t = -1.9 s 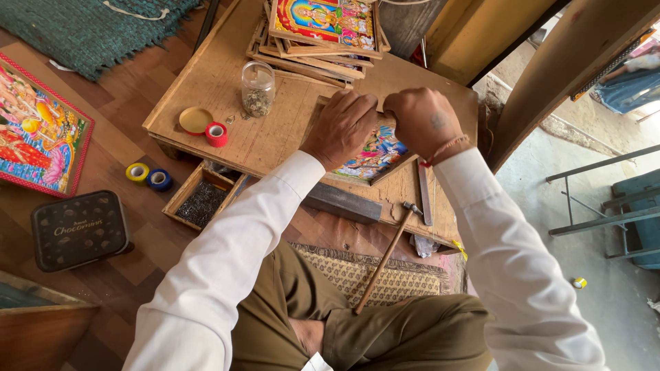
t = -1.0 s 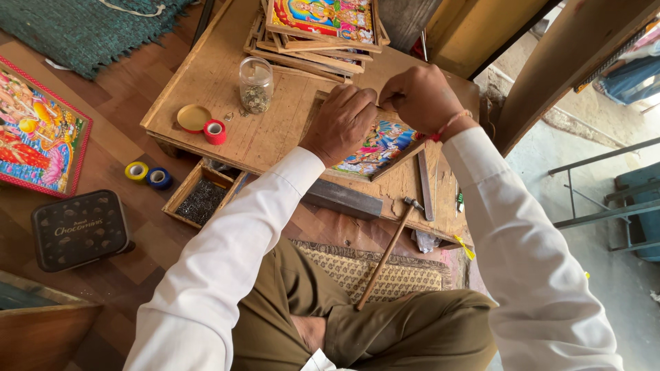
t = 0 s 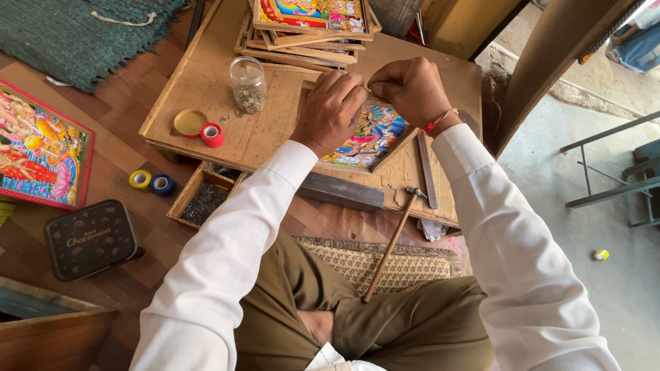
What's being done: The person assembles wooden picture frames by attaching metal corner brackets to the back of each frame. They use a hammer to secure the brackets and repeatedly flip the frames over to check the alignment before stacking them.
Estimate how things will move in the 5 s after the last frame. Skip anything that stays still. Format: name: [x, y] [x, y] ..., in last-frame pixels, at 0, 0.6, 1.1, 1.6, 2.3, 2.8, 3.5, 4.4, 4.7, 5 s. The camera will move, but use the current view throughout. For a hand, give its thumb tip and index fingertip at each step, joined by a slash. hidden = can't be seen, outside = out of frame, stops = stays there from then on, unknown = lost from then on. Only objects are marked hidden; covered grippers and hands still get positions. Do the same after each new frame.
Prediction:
wooden framed deity picture: [365, 131] [362, 129] [353, 127] [356, 116] [341, 142] stops
wooden-handled hammer: [392, 242] [392, 242] [388, 242] [387, 240] [391, 242] [401, 255] [383, 257] [389, 253] stops
small metal hanger bracket: [368, 90] [373, 79] [372, 75] [358, 139] [344, 196] stops
left hand: [354, 105]/[359, 97] [360, 97]/[371, 89] [353, 90]/[368, 83] [354, 73]/[364, 65] [313, 184]/[317, 179] [198, 218]/[206, 209] [192, 204]/[196, 198] [341, 186]/[342, 187] stops
right hand: [377, 86]/[375, 81] [428, 179]/[430, 174] [389, 237]/[395, 233] [381, 240]/[381, 235] [386, 242]/[384, 238] [391, 253]/[388, 248] [374, 255]/[369, 249] [379, 253]/[375, 252] [382, 259]/[374, 257] [383, 267]/[375, 264]

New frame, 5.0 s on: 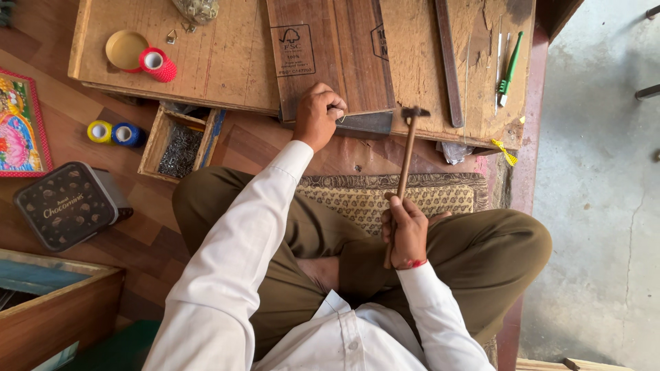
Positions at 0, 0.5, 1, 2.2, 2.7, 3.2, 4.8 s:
wooden framed deity picture: [330, 49] [330, 55] [329, 54] [325, 44] [325, 43] [402, 3] hidden
wooden-handled hammer: [402, 185] [374, 165] [379, 162] [371, 166] [407, 172] [394, 177] [394, 177]
left hand: [339, 110]/[341, 108] [339, 109]/[340, 111] [341, 109]/[341, 109] [328, 105]/[328, 104] [342, 110]/[347, 109] outside [293, 107]/[298, 102]
right hand: [394, 199]/[386, 195] [378, 202]/[386, 188] [383, 202]/[389, 190] [380, 195]/[385, 189] [404, 180]/[399, 177] [459, 123]/[449, 110] [617, 340]/[650, 354]

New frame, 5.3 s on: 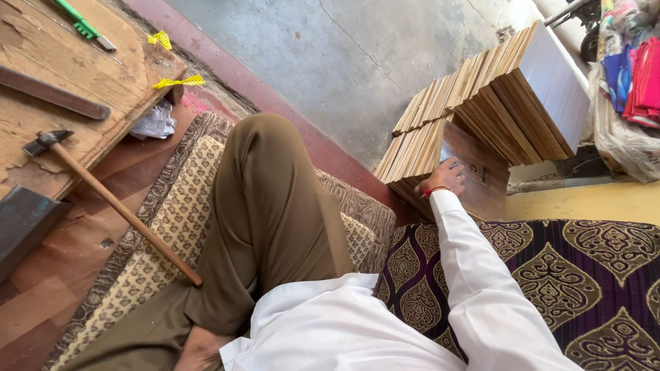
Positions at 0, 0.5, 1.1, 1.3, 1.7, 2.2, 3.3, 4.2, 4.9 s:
wooden framed deity picture: [476, 175] [457, 77] outside outside outside outside outside outside outside
right hand: [421, 185]/[458, 160] [490, 48]/[483, 44] [179, 84]/[150, 64] [105, 146]/[97, 129] outside outside unknown

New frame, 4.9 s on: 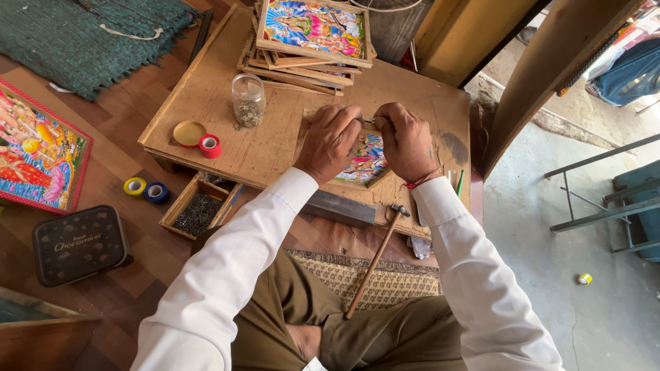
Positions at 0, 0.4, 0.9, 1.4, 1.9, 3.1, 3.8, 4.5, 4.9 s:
wooden framed deity picture: [359, 155] [358, 155] [361, 150] [356, 151] [359, 146] [360, 127] [335, 158] stops
wooden-handled hammer: [374, 261] [374, 261] [374, 261] [374, 261] [374, 261] [370, 262] [372, 261] [375, 286] [378, 271]
small metal hanger bracket: [369, 122] [365, 123] [366, 112] [364, 112] [371, 107] hidden [333, 207] stops
left hand: [355, 133]/[355, 128] [356, 134]/[357, 129] [352, 124]/[359, 114] [350, 123]/[358, 115] [352, 118]/[362, 105] [338, 120]/[342, 120] [249, 192]/[247, 187] [193, 224]/[197, 223] [192, 212]/[195, 208]
right hand: [382, 120]/[381, 117] [382, 120]/[378, 118] [378, 105]/[369, 106] [377, 110]/[368, 108] [409, 105]/[409, 93] [360, 260]/[371, 250] [364, 262]/[370, 252] [371, 285]/[372, 266] [375, 270]/[373, 254]

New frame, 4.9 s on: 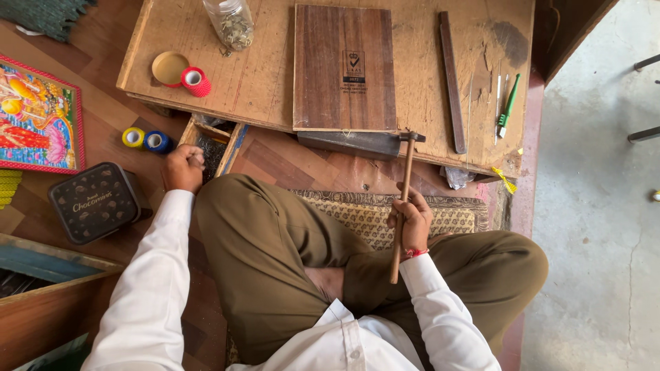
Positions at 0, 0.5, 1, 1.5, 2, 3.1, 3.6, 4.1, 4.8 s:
wooden framed deity picture: [344, 68] [344, 68] [344, 71] [344, 71] [344, 73] [344, 81] [344, 67] [347, 66] [353, 65]
wooden-handled hammer: [403, 204] [405, 205] [400, 205] [381, 187] [375, 184] [392, 181] [415, 187] [407, 184] [409, 182]
left hand: [199, 153]/[201, 148] [323, 120]/[326, 118] [342, 124]/[343, 124] [346, 128]/[346, 127] [345, 127]/[346, 127] [335, 122]/[335, 122] [342, 134]/[346, 132] [351, 119]/[348, 118] [363, 122]/[365, 119]
right hand: [400, 202]/[399, 184] [402, 205]/[399, 193] [396, 226]/[385, 218] [384, 217]/[384, 213] [381, 216]/[387, 208] [388, 211]/[395, 201] [414, 202]/[402, 203] [410, 195]/[410, 190] [417, 191]/[418, 184]

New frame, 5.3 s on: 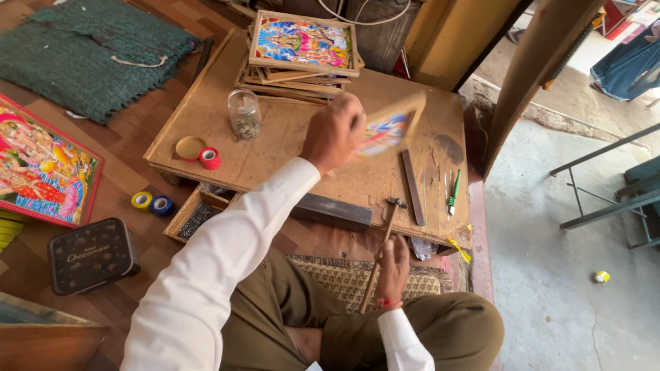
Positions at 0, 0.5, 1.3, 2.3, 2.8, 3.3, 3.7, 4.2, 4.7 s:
wooden framed deity picture: [379, 129] [352, 146] [309, 45] stops
wooden framed deity picture: hidden hidden hidden outside outside outside [585, 194] [407, 173] [371, 142]
left hand: [358, 122]/[352, 121] [286, 168]/[293, 169] [309, 181]/[310, 185] unknown
right hand: [391, 242]/[395, 234] [425, 181]/[413, 184] [385, 183]/[387, 179] outside outside outside outside [447, 248]/[445, 235] [414, 257]/[411, 252]

